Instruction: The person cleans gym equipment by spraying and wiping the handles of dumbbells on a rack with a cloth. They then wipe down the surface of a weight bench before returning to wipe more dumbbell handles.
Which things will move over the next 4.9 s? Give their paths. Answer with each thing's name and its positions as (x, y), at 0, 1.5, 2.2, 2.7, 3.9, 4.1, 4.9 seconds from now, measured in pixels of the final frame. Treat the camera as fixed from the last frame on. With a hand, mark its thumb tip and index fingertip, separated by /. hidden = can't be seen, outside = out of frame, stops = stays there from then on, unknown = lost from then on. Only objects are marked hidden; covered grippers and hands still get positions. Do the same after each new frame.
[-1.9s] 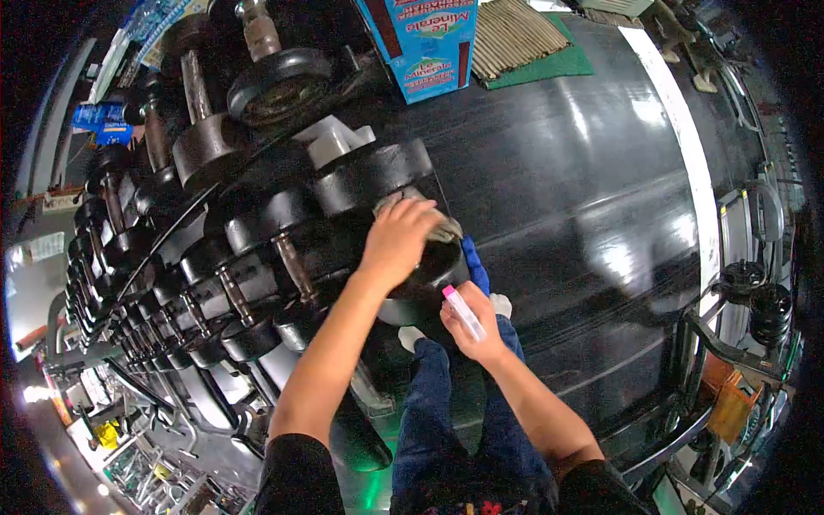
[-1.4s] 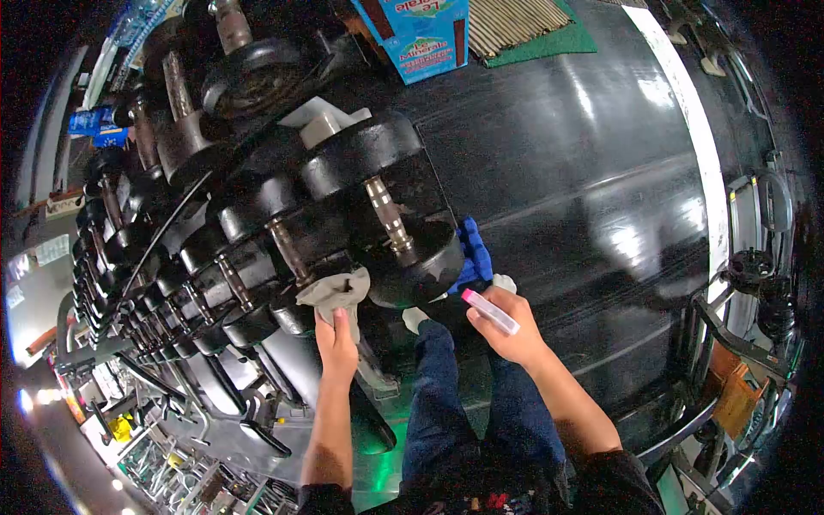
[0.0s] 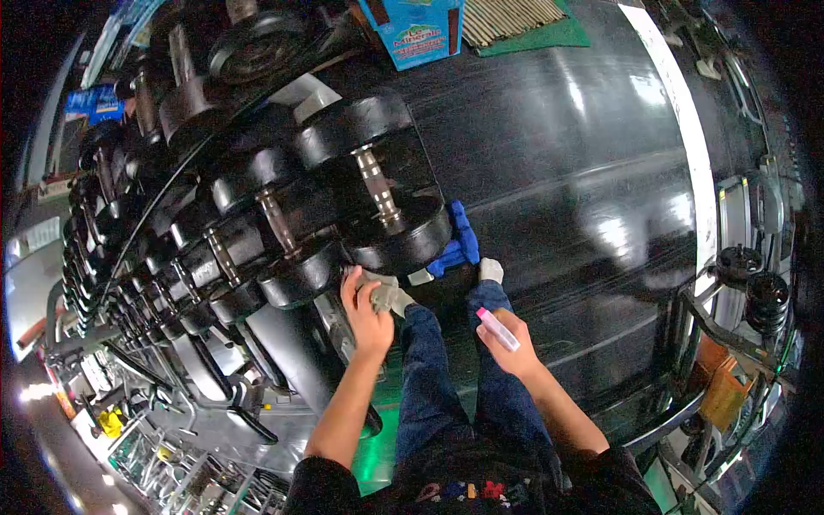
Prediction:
grey cleaning cloth: (381, 291) (427, 179) (445, 233) (358, 353) outside outside hidden
clear spray bottle with pink nozzle: (498, 330) (519, 321) (518, 337) (507, 379) outside outside hidden
left hand: (382, 298)/(382, 280) (455, 214)/(451, 210) (407, 232)/(418, 222) (322, 350)/(337, 331) outside outside unknown
right hand: (479, 330)/(488, 330) (505, 318)/(511, 318) (505, 334)/(511, 334) (484, 386)/(493, 379) outside outside unknown

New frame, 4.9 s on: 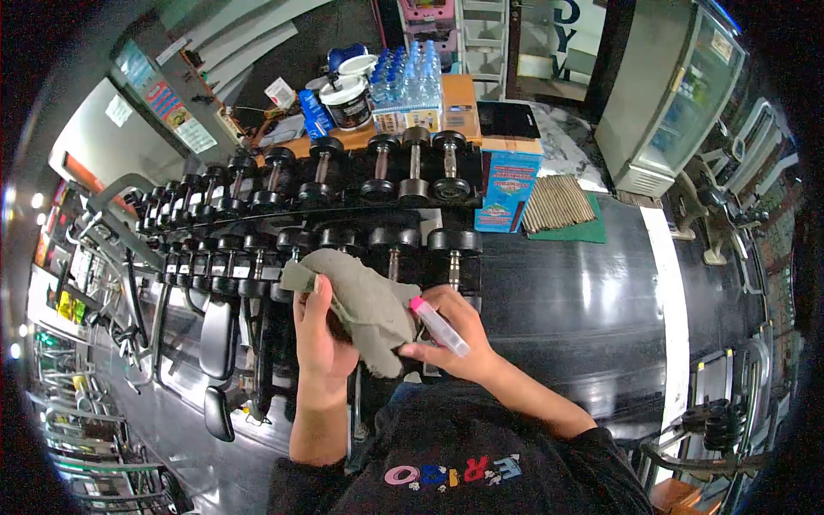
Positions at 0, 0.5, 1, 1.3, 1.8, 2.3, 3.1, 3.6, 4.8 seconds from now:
grey cleaning cloth: (362, 304) (364, 302) (368, 315) (368, 299) (379, 264) (398, 282) (422, 269) (384, 278) (428, 262)
clear spray bottle with pink nozzle: (440, 328) (486, 284) (486, 261) (486, 246) (488, 255) (480, 282) (464, 317) (449, 325) (494, 279)
left hand: (319, 277)/(331, 260) (282, 292)/(269, 282) (260, 287)/(282, 288) (277, 277)/(308, 268) (281, 253)/(294, 256) (319, 280)/(345, 278) (421, 309)/(417, 284) (339, 251)/(374, 242) (421, 263)/(417, 256)
right hand: (404, 353)/(416, 310) (471, 292)/(466, 280) (465, 298)/(452, 277) (467, 275)/(452, 253) (469, 259)/(466, 237) (458, 271)/(452, 259) (439, 317)/(428, 308) (431, 319)/(415, 302) (479, 247)/(462, 243)

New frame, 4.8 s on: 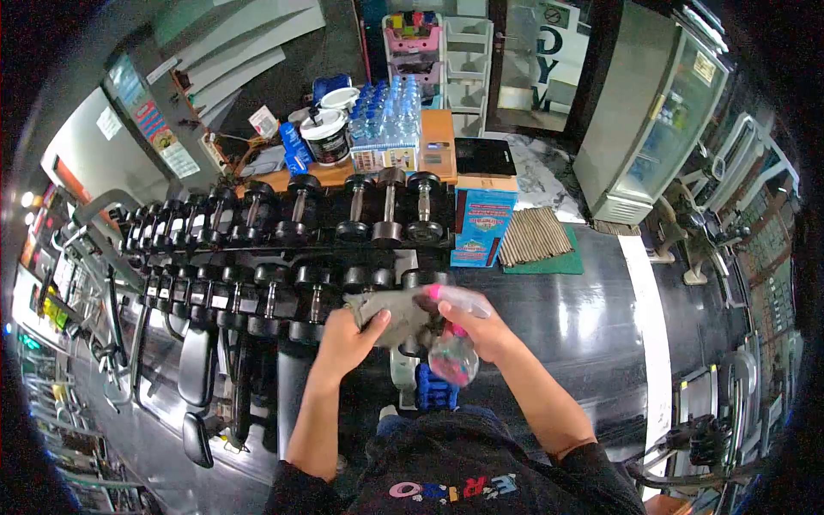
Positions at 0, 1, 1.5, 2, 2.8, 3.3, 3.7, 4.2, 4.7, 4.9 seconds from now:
grey cleaning cloth: (393, 317) (416, 377) (359, 394) (320, 377) (392, 361) (394, 393) (312, 349) (314, 346) (313, 340) (319, 351)
clear spray bottle with pink nozzle: (456, 335) (518, 358) (442, 404) (337, 402) (397, 395) (345, 421) (305, 398) (252, 356) (248, 347) (253, 336)
left hand: (386, 317)/(384, 309) (364, 404)/(378, 398) (309, 399)/(319, 398) (301, 379)/(307, 380) (388, 441)/(394, 389) (355, 444)/(349, 413) (316, 410)/(315, 386) (261, 366)/(261, 346) (253, 354)/(256, 340) (258, 342)/(263, 330)
right hand: (441, 306)/(427, 298) (512, 373)/(487, 350) (439, 425)/(409, 406) (342, 415)/(318, 397) (381, 390)/(409, 371) (398, 418)/(394, 413) (329, 368)/(332, 333) (311, 346)/(325, 345) (314, 332)/(323, 335) (319, 341)/(328, 346)

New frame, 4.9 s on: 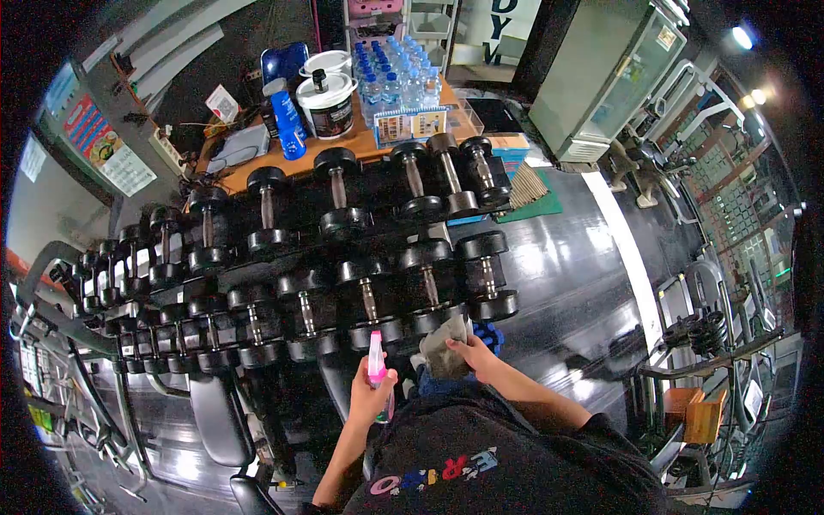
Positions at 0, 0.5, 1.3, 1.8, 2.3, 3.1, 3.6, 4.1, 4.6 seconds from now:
grey cleaning cloth: (444, 349) (450, 315) (459, 144) (389, 152) (401, 147) (465, 154) (413, 200) (408, 205) (450, 216)
clear spray bottle with pink nozzle: (377, 368) (381, 286) (401, 188) (430, 212) (432, 210) (406, 223) (406, 227) (393, 293) (391, 303)
left hand: (394, 372)/(383, 355) (396, 285)/(386, 275) (415, 185)/(407, 189) (432, 221)/(419, 208) (433, 219)/(421, 206) (419, 220)/(413, 220) (418, 221)/(415, 225) (409, 292)/(403, 286) (406, 299)/(402, 290)
right hand: (447, 339)/(447, 340) (455, 304)/(452, 307) (458, 144)/(458, 142) (396, 163)/(390, 149) (410, 164)/(400, 151) (484, 140)/(468, 147) (427, 221)/(413, 200) (418, 219)/(407, 198) (468, 201)/(451, 202)

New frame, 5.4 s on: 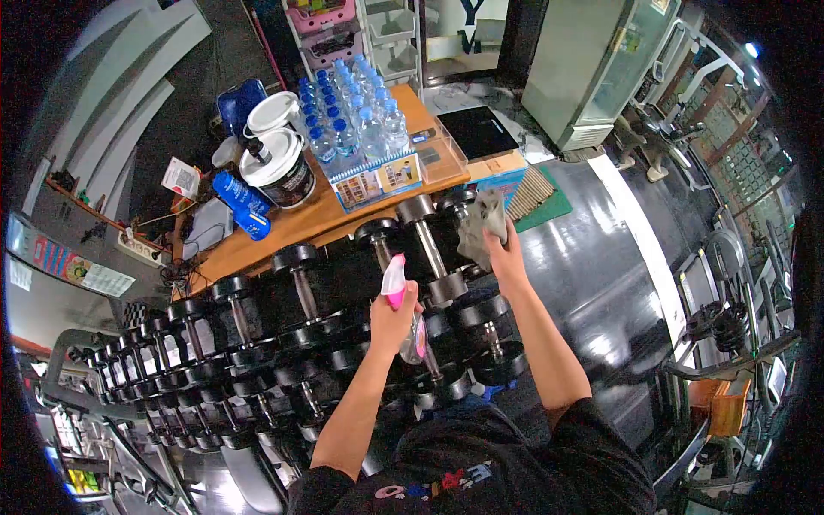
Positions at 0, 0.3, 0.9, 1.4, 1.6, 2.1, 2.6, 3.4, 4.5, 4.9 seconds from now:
grey cleaning cloth: (482, 227) (410, 200) (412, 219) (439, 237) (486, 233) (447, 327) (440, 307) (491, 318) (523, 430) (632, 393)
clear spray bottle with pink nozzle: (399, 299) (407, 293) (424, 323) (426, 365) (427, 363) (422, 408) (393, 479) (390, 494) (462, 468) (582, 411)
left hand: (413, 285)/(414, 293) (423, 284)/(417, 277) (437, 317)/(431, 310) (437, 359)/(432, 354) (442, 356)/(434, 353) (439, 408)/(430, 393) (408, 476)/(400, 463) (403, 491)/(395, 476) (479, 467)/(472, 457) (593, 407)/(586, 403)
right hand: (486, 229)/(491, 214) (419, 214)/(417, 190) (420, 244)/(404, 231) (450, 240)/(446, 227) (493, 239)/(491, 226) (454, 344)/(440, 328) (436, 331)/(425, 317) (513, 314)/(500, 303) (535, 426)/(529, 425) (641, 378)/(628, 384)

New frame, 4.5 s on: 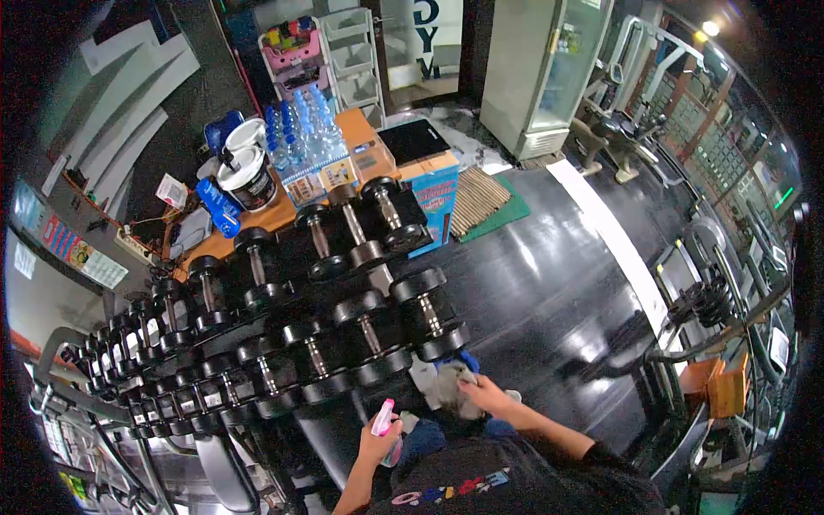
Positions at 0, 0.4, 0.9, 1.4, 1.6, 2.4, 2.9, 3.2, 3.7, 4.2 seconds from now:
grey cleaning cloth: (447, 388) (578, 353) (633, 334) (653, 299) (634, 298) (536, 223) (439, 174) (368, 165) (368, 189) (365, 180)
clear spray bottle with pink nozzle: (385, 425) (513, 369) (580, 337) (591, 319) (556, 324) (430, 220) (391, 178) (397, 209) (406, 227) (406, 235)
left hand: (400, 423)/(396, 415) (526, 364)/(518, 362) (592, 328)/(583, 326) (601, 308)/(594, 302) (564, 307)/(545, 295) (428, 202)/(423, 205) (402, 172)/(395, 189) (402, 196)/(397, 210) (402, 215)/(398, 221) (409, 223)/(403, 227)
right hand: (458, 381)/(455, 385) (584, 335)/(573, 346) (636, 333)/(631, 333) (655, 298)/(652, 298) (635, 297)/(631, 297) (540, 222)/(540, 226) (444, 170)/(440, 175) (384, 165)/(370, 165) (378, 194)/(369, 196) (379, 177)/(360, 169)

